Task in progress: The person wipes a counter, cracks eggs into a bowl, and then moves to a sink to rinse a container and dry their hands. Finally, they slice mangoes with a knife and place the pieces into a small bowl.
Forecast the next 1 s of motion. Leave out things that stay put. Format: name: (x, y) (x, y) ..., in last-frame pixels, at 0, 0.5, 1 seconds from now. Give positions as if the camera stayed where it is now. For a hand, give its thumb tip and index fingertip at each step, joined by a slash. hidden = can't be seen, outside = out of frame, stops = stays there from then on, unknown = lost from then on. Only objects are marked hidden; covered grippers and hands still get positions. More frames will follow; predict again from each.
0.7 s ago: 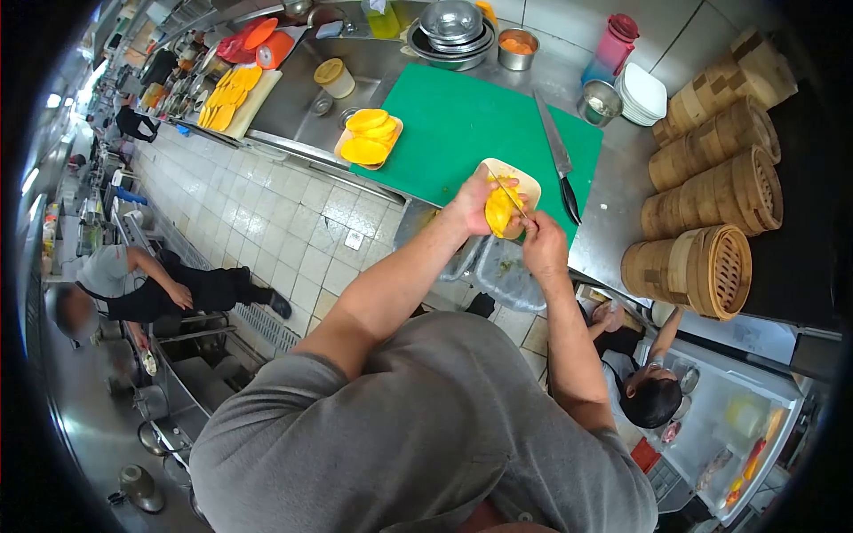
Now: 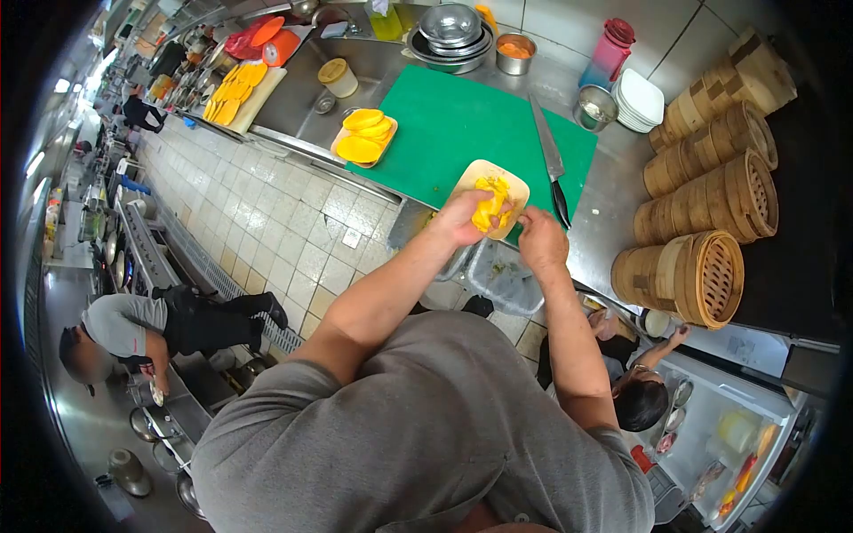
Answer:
yellow mango half with skin: (488, 209) (485, 201) (402, 223)
left hand: (489, 184)/(504, 187) (490, 193)/(499, 174) (403, 223)/(404, 219)
right hand: (525, 221)/(525, 219) (549, 212)/(547, 214) (524, 231)/(526, 226)

